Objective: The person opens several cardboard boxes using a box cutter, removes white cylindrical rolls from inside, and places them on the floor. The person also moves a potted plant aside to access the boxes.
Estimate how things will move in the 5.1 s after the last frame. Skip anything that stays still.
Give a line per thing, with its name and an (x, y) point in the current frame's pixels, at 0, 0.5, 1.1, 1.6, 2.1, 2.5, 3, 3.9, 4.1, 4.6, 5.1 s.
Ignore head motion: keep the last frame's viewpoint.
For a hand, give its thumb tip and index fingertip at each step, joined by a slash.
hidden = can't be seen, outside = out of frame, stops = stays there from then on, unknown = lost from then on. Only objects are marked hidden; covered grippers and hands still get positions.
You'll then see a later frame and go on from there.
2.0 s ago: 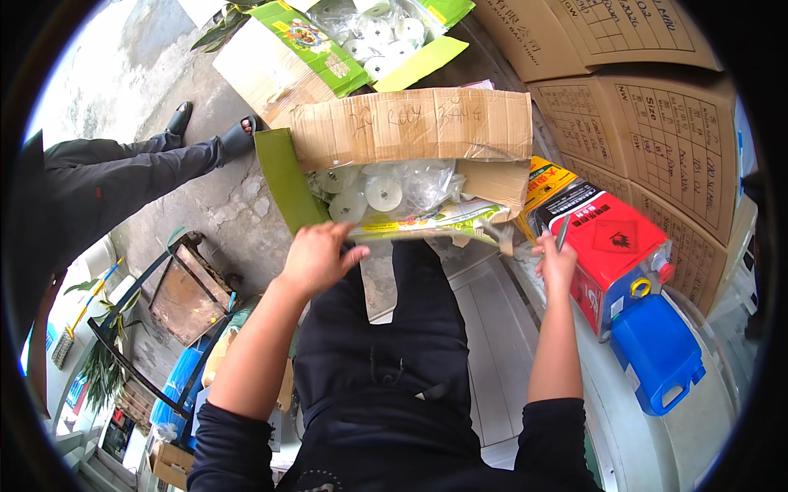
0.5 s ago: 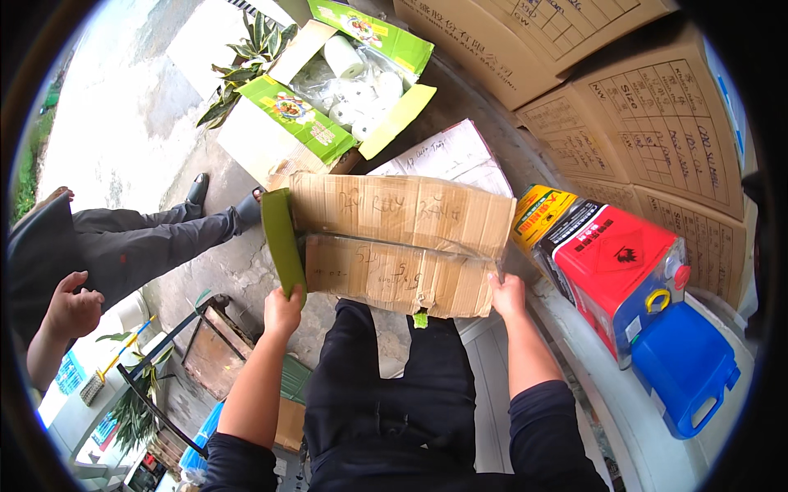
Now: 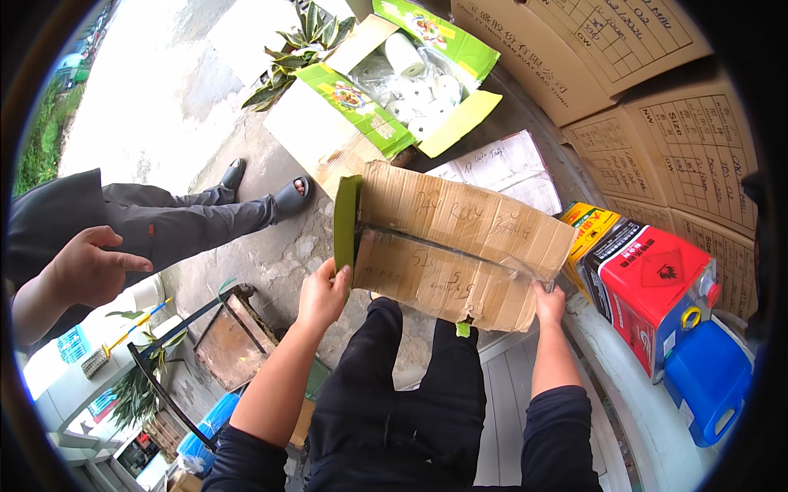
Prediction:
brown cardboard box with handwriting: (453, 250) (457, 242) (383, 328) (376, 329) (445, 267) (487, 235) (497, 216) (497, 223) stops
box cutter knife: hidden hidden hidden hidden hidden hidden (611, 243) (244, 382) (271, 397) (439, 311) (327, 377)
left hand: (348, 268)/(345, 271) (343, 290)/(338, 298) (289, 395)/(281, 391) (282, 391)/(282, 388) (346, 346)/(342, 355) (422, 327)/(416, 328) (423, 346)/(423, 312) (250, 390)/(259, 385) (277, 403)/(284, 397) (432, 355)/(412, 285) (343, 386)/(345, 395)
right hand: (536, 282)/(542, 286) (550, 249)/(557, 259) (469, 361)/(476, 355) (464, 361)/(471, 351) (550, 254)/(561, 260) (582, 217)/(589, 217) (607, 261)/(622, 254) (461, 404)/(466, 393) (472, 408)/(472, 392) (497, 340)/(495, 339) (527, 345)/(524, 342)

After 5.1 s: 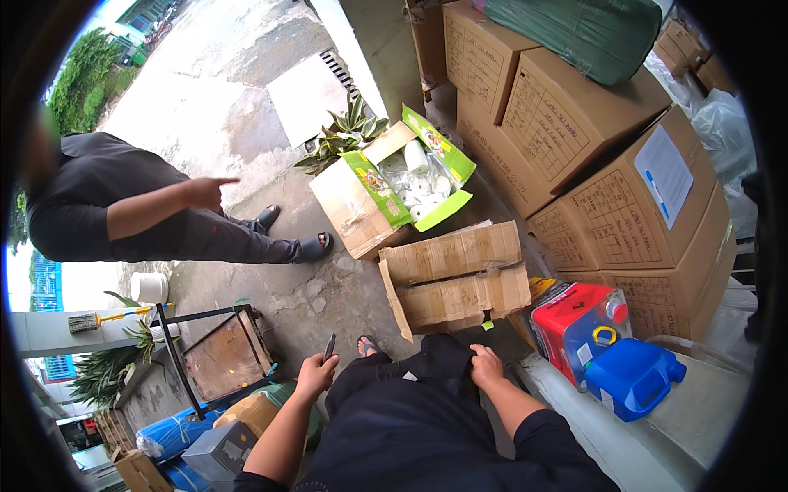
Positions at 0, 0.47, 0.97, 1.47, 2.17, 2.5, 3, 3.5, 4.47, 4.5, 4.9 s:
box cutter knife: (329, 349) (179, 335) hidden hidden (337, 263) (374, 213) (352, 179) (339, 172) (385, 248) (386, 252) (393, 256)
left hand: (338, 357)/(337, 366) (192, 355)/(210, 362) (104, 459)/(117, 468) unknown
right hand: (473, 362)/(471, 361) (458, 363)/(456, 361) (424, 377)/(426, 375) (412, 372)/(413, 367) (337, 255)/(334, 259) (372, 212)/(372, 209) (352, 183)/(358, 187) (343, 175)/(347, 177) (384, 250)/(390, 251) (385, 253)/(391, 255) (395, 259)/(399, 261)

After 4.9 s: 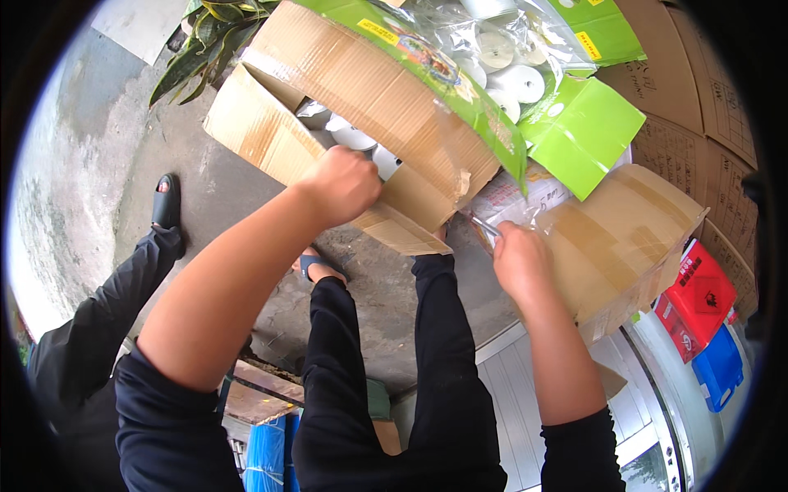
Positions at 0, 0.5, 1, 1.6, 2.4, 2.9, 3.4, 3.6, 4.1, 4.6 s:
box cutter knife: (485, 226) (423, 231) (457, 225) (452, 224) (487, 295) (255, 34) outside outside (420, 117) (509, 154)
taped cardboard box with green lining: (351, 129) (325, 151) (336, 137) (349, 153) (339, 149) (343, 116) (372, 101) (366, 124) (348, 124) (342, 135)
left hand: (349, 206)/(347, 196) (317, 278)/(315, 247) (392, 141)/(380, 148) (414, 113)/(411, 141) (351, 99)/(361, 113) (367, 55)/(371, 80) (536, 36)/(481, 15) (553, 115)/(539, 99) (257, 128)/(238, 86) (160, 99)/(158, 99)
right hand: (499, 237)/(501, 234) (411, 235)/(423, 233) (451, 236)/(457, 225) (447, 229)/(459, 213) (489, 279)/(492, 261) (250, 15)/(254, 18) outside outside (433, 124)/(438, 116) (526, 166)/(533, 162)

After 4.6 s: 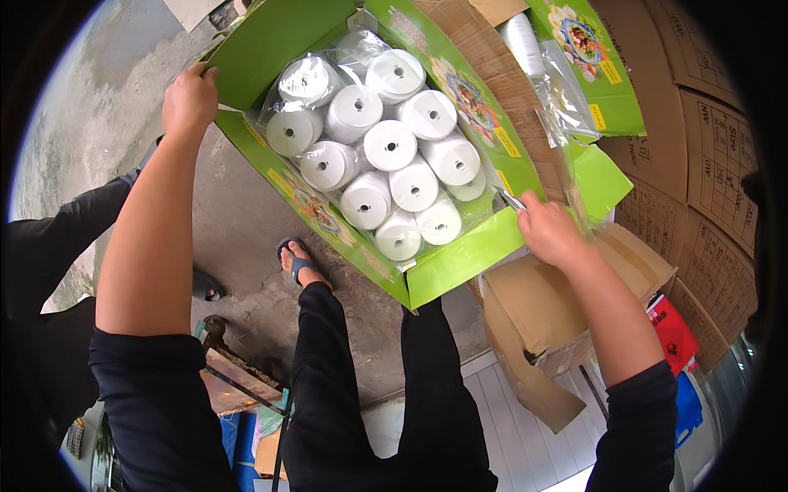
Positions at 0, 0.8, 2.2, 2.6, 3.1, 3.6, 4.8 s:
box cutter knife: (510, 199) (513, 190) (518, 147) (518, 149) (519, 154) (513, 154) (461, 151)
taped cardboard box with green lining: (376, 154) (395, 172) (419, 156) (423, 156) (418, 158) (406, 157) (391, 166)
clear plastic bag: (339, 68) (339, 68) (339, 68) (350, 130) (339, 136) (352, 142) (248, 210)
white thread roll: (438, 221) (438, 221) hidden (448, 203) (452, 212) (441, 212) (301, 234)
left hand: (213, 68)/(208, 68) (287, 158)/(290, 111) (453, 215)/(483, 192) (427, 237)/(430, 221) (439, 255)/(445, 226) (424, 242)/(443, 210) (308, 262)/(288, 228)
right hand: (523, 212)/(528, 209) (519, 206)/(528, 200) (517, 169)/(511, 152) (518, 173)/(511, 157) (519, 177)/(512, 159) (514, 179)/(506, 163) (453, 187)/(471, 134)

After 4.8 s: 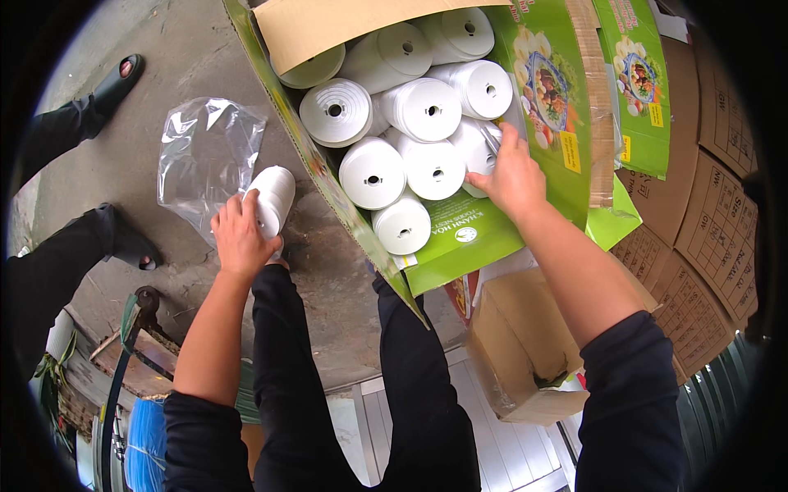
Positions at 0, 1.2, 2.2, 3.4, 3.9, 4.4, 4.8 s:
box cutter knife: (491, 140) (561, 238) (582, 264) (510, 397) (436, 249) (442, 236) (521, 407)
clear plastic bag: (207, 160) (209, 189) stops
white thread roll: (478, 154) (539, 226) (535, 235) (411, 359) (305, 300) (306, 232) (298, 228)
white thread roll: (433, 167) (447, 158) (330, 251) hidden (346, 234) stops
white thread roll: (401, 225) (401, 225) (401, 225) (401, 225) (410, 223) (421, 214) (444, 388)
left hand: (271, 238)/(253, 190) (417, 187)/(439, 155) (342, 249)/(318, 255) (333, 416)/(353, 310) (307, 284)/(307, 298) (310, 220)/(293, 221) (289, 239)/(264, 235)
right hand: (471, 178)/(506, 126) (535, 261)/(573, 225) (545, 277)/(583, 230) (434, 447)/(494, 339) (400, 212)/(426, 225) (403, 215)/(433, 221) (470, 448)/(485, 373)

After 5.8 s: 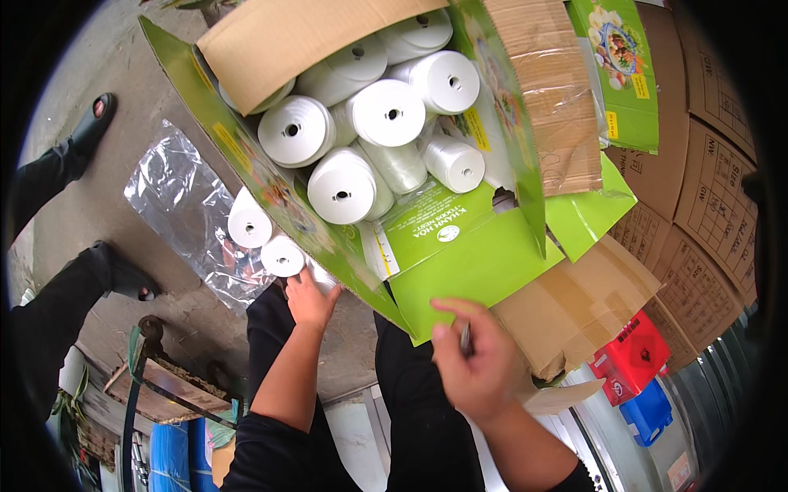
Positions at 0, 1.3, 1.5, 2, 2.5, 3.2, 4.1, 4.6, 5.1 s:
box cutter knife: (467, 338) (489, 169) (535, 347) (412, 368) (434, 267) (460, 83) (449, 406) (421, 368) (407, 340)
white thread roll: (446, 82) (484, 139) (507, 267) (389, 343) (390, 315) (390, 287) (390, 287) hidden hidden
white thread roll: (350, 64) (357, 71) (352, 71) (353, 101) (334, 314) (353, 296) stops
white thread roll: (388, 113) (388, 113) (388, 113) (388, 113) (388, 113) (413, 97) (406, 385) (392, 345) (401, 331)
white thread roll: (416, 31) (416, 31) (416, 31) (416, 31) (416, 31) (416, 31) (302, 338) (307, 324) (316, 314)
left hand: (337, 290)/(304, 267) (369, 76)/(360, 22) (360, 97)/(354, 44) (313, 205)/outside (343, 328)/(308, 328) (246, 333)/(190, 307) (298, 415)/(191, 231) (320, 341)/(277, 324) (335, 324)/(288, 310)
right hand: (432, 332)/(433, 300) (459, 178)/(533, 145) (502, 340)/(558, 290) (389, 366)/(423, 355) (396, 310)/(409, 305) (422, 75)/(469, 100) (413, 416)/(459, 378) (391, 364)/(428, 355) (381, 343)/(432, 328)

